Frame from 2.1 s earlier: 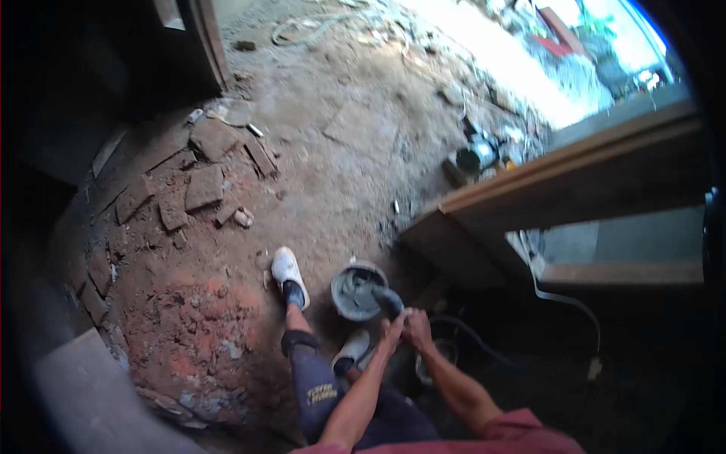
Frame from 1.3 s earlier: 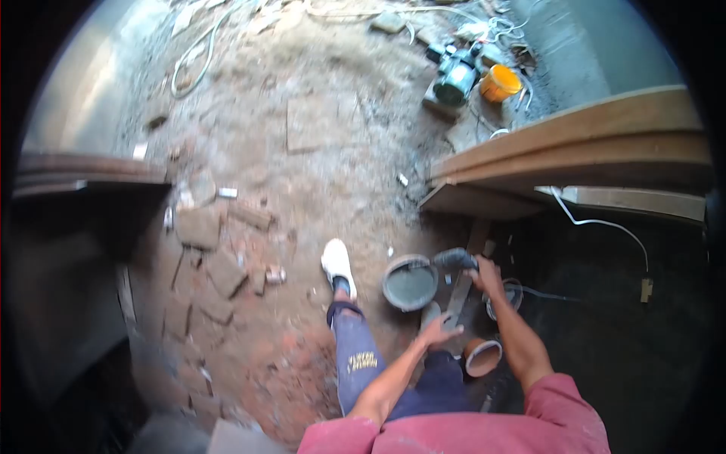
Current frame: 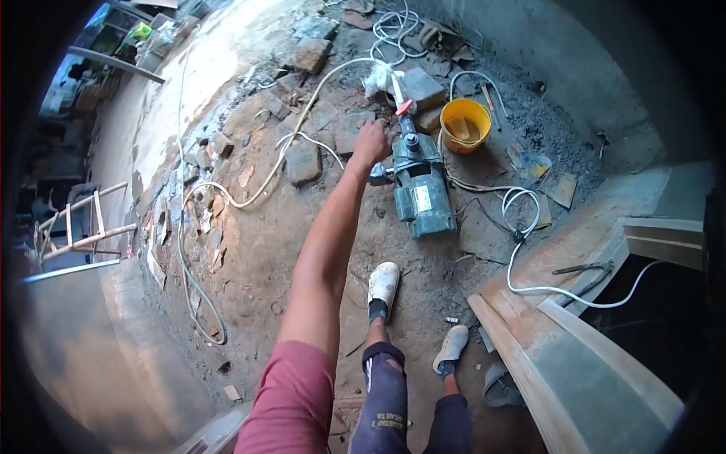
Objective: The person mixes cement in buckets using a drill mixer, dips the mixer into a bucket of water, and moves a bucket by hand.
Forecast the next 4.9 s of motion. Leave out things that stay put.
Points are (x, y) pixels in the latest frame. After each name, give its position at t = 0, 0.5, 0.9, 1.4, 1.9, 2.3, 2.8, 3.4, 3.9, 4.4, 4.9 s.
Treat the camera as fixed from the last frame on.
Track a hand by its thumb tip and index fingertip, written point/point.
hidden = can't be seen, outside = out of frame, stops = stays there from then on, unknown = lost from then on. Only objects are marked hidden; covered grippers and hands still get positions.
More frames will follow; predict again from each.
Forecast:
electric drill mixer with paddle and cord: hidden hidden hidden (517, 409) (520, 421) (513, 426) (518, 425) (522, 429) (530, 423) stops
left hand: (391, 131)/(384, 124) (403, 106)/(402, 105) (374, 142)/(365, 115) (342, 445)/(331, 438) (390, 453)/(386, 444) outside/(401, 453) outside outside outside outside outside
right hand: (536, 404)/(539, 396) (528, 422)/(533, 414) (531, 418)/(535, 409) (522, 418)/(524, 411) (521, 431)/(529, 425) (515, 439)/(520, 434) (517, 434)/(525, 427) (521, 438)/(530, 431) (534, 430)/(542, 421) (537, 427)/(545, 416) (539, 426)/(546, 416)

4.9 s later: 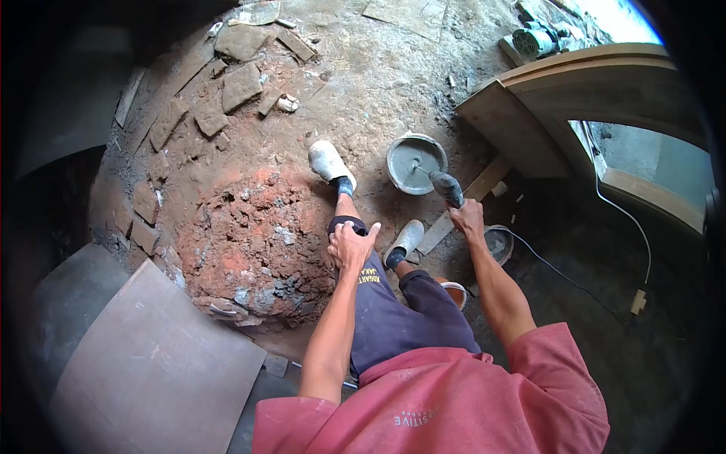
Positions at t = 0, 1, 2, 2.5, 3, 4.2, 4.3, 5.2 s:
electric drill mixer with paddle and cord: (448, 188) (443, 185) (451, 191) (446, 196) (436, 194) (440, 170) (442, 170) (458, 181)
right hand: (448, 201)/(457, 204) (444, 196)/(455, 199) (452, 204)/(461, 207) (445, 210)/(456, 212) (435, 208)/(447, 210) (441, 181)/(453, 183) (443, 182)/(455, 184) (459, 193)/(471, 196)

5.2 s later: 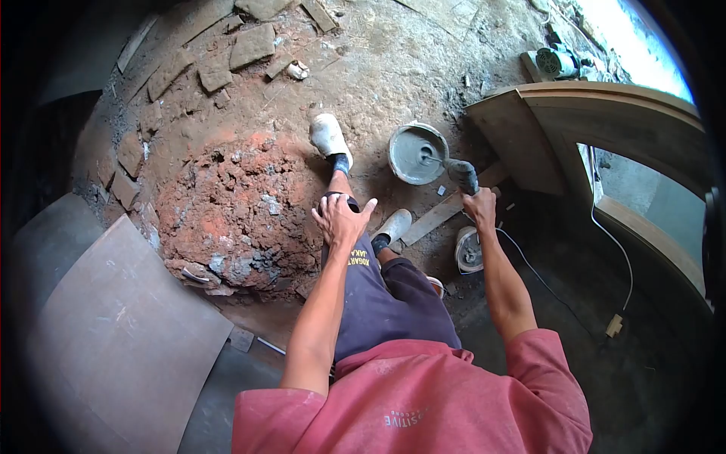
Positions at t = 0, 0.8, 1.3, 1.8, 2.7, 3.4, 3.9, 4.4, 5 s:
electric drill mixer with paddle and cord: (462, 175) (440, 182) (440, 171) (445, 160) (466, 172) (446, 176) (458, 179) (486, 217) (470, 257)
right hand: (462, 187)/(471, 193) (439, 195)/(450, 200) (440, 184)/(451, 187) (446, 173)/(457, 177) (468, 184)/(476, 188) (444, 188)/(454, 192) (457, 193)/(466, 195) (486, 239)/(492, 240) (470, 280)/(475, 276)

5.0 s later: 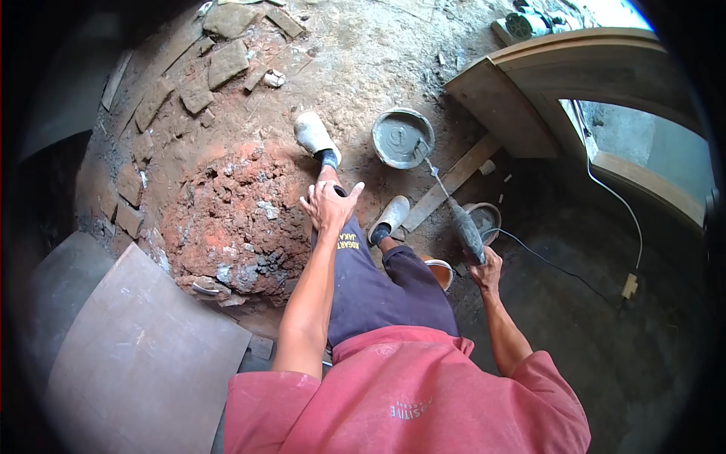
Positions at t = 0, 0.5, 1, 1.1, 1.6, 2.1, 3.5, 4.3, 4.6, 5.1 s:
electric drill mixer with paddle and cord: (466, 230) (462, 234) (515, 277) (528, 300) (542, 341) (542, 363) (561, 310) (519, 272) (512, 266) (532, 292)
left hand: (361, 184)/(326, 181) (363, 188)/(332, 180) (306, 225)/(305, 225) (301, 226)/(298, 231) (364, 199)/(353, 194) (464, 351)/(486, 339) (488, 320)/(488, 315) (488, 330)/(485, 322) (486, 329)/(479, 327) (493, 328)/(485, 327)
right hand: (470, 254)/(474, 249) (471, 260)/(473, 248) (507, 303)/(510, 297) (520, 318)/(523, 313) (534, 352)/(530, 352) (532, 375)/(522, 380) (557, 321)/(554, 323) (518, 284)/(519, 281) (511, 279)/(513, 278) (532, 304)/(535, 302)

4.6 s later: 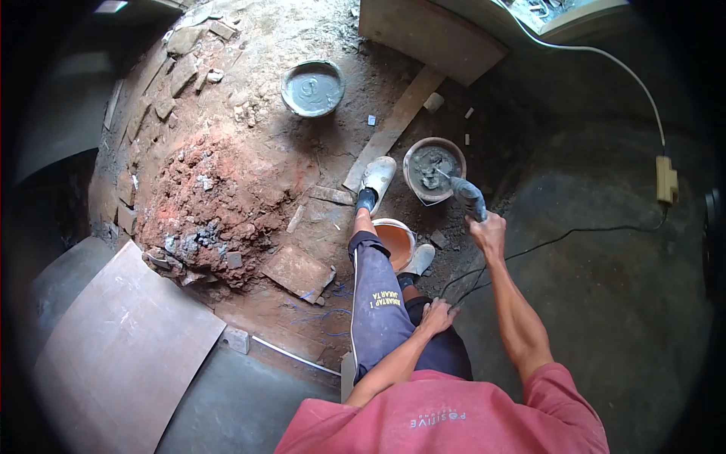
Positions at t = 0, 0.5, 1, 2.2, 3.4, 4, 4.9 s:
electric drill mixer with paddle and cord: (468, 196) (498, 222) (470, 201) (485, 202) (456, 202) (467, 184) (476, 189)
left hand: (458, 308)/(450, 307) (466, 304)/(457, 304) (464, 305)/(452, 312) (471, 307)/(458, 311) (463, 323)/(450, 317) (468, 310)/(457, 300) (458, 305)/(451, 304)
right hand: (469, 215)/(476, 216) (502, 243)/(509, 241) (477, 224)/(482, 223) (496, 227)/(503, 225) (465, 226)/(469, 223) (478, 205)/(481, 202) (485, 207)/(490, 206)

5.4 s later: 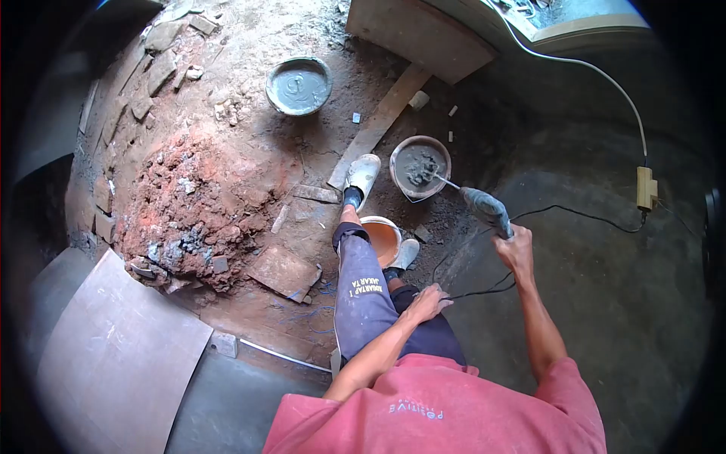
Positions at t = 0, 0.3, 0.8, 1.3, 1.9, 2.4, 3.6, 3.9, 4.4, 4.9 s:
electric drill mixer with paddle and cord: (487, 210) (455, 197) (471, 202) (458, 189) (456, 201) (453, 197) (448, 194) (459, 185) (464, 181) (469, 190)
left hand: (449, 300)/(446, 296) (445, 300)/(439, 296) (447, 289)/(446, 282) (437, 271)/(437, 257) (489, 252)/(489, 181) unknown
right hand: (498, 234)/(503, 234) (463, 215)/(468, 214) (482, 224)/(486, 223) (466, 207)/(470, 206) (463, 223)/(465, 219) (462, 217)/(466, 212) (458, 217)/(462, 209) (468, 205)/(471, 202) (471, 200)/(475, 201) (474, 208)/(477, 207)

